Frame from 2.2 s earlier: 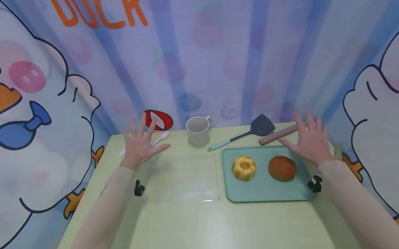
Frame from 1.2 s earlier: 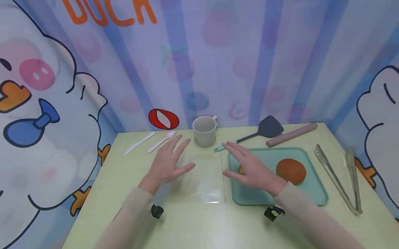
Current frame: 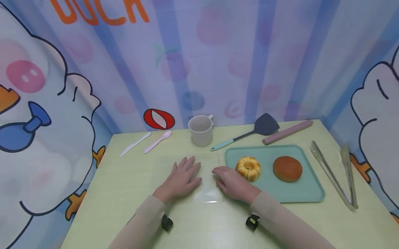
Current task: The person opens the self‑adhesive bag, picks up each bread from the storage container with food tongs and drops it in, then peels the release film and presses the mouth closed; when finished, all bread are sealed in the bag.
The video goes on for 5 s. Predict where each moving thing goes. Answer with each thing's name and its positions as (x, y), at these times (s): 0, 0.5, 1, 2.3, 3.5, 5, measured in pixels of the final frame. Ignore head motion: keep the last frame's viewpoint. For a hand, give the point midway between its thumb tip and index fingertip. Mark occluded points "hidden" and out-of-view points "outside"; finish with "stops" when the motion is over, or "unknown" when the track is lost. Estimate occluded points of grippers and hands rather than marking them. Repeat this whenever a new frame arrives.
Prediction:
right hand: (212, 173) (214, 171) (215, 176) (210, 180) (232, 163) (332, 171)

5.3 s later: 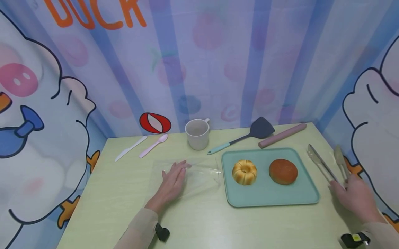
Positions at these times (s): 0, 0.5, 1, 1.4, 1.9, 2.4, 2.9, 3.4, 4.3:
metal food tongs: (334, 172) (337, 164) (321, 164) (312, 174) (310, 179) (309, 180) (309, 180) (299, 170) (254, 165)
round brown bun: (283, 172) (283, 172) (283, 172) (283, 172) (283, 172) (283, 171) (282, 171) (273, 159) (228, 160)
right hand: (329, 178) (338, 165) (321, 167) (312, 174) (310, 178) (309, 179) (309, 181) (302, 171) (259, 165)

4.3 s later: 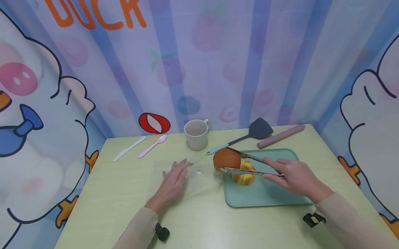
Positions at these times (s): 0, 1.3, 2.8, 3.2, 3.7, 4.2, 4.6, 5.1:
metal food tongs: (252, 165) (229, 172) (213, 173) (210, 176) (209, 176) (208, 177) (209, 176) (219, 176)
round brown bun: (227, 160) (205, 174) (196, 173) (193, 177) (194, 177) (190, 178) (186, 179) (182, 180)
left hand: (190, 164) (197, 163) (199, 165) (199, 165) (200, 165) (204, 167) (197, 166) (190, 165)
right hand: (258, 165) (234, 169) (218, 172) (215, 172) (213, 174) (210, 177) (211, 175) (221, 174)

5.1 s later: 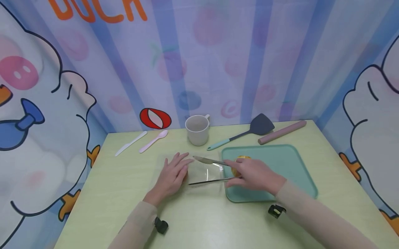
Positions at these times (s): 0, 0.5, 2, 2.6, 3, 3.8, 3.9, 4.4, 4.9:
metal food tongs: (219, 172) (240, 169) (270, 172) (270, 167) (266, 162) (245, 163) (244, 165) (235, 168) (227, 171)
yellow fluted ring bread: (242, 165) (242, 165) (245, 166) (245, 163) (240, 157) (219, 161) (217, 163) (209, 168) (204, 172)
right hand: (222, 170) (244, 167) (272, 172) (274, 170) (271, 165) (251, 164) (250, 166) (241, 167) (233, 169)

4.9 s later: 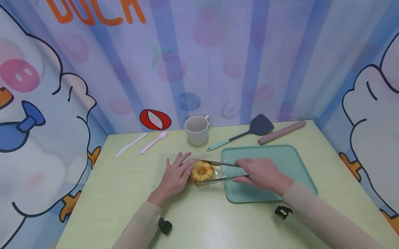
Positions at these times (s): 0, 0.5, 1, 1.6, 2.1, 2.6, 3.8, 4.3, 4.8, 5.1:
metal food tongs: (227, 172) (225, 172) (236, 172) (257, 161) (282, 153) (312, 155) (324, 167) (323, 167) (329, 174) (329, 174)
right hand: (232, 169) (230, 170) (239, 171) (260, 162) (286, 158) (311, 159) (321, 170) (316, 164) (260, 168) (228, 177)

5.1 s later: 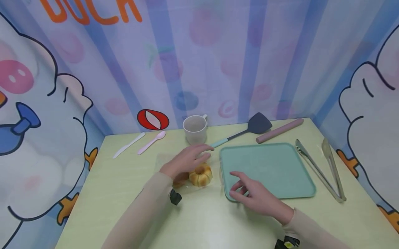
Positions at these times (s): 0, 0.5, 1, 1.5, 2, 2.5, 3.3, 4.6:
clear self-adhesive plastic bag: (189, 173) (189, 173) (189, 173) (194, 172) (201, 170) (208, 161) (204, 162) (197, 167)
round brown bun: (181, 178) (181, 178) (182, 179) (184, 179) (195, 178) (207, 168) (205, 171) (198, 188)
yellow fluted ring bread: (200, 175) (200, 175) (200, 176) (203, 168) (206, 158) (208, 151) (203, 155) (194, 166)
left hand: (211, 151) (219, 154) (217, 156) (205, 142) (197, 139) (190, 142) (177, 138) (168, 142)
right hand: (227, 176) (210, 179) (207, 180) (214, 169) (222, 157) (228, 145) (225, 137) (214, 138)

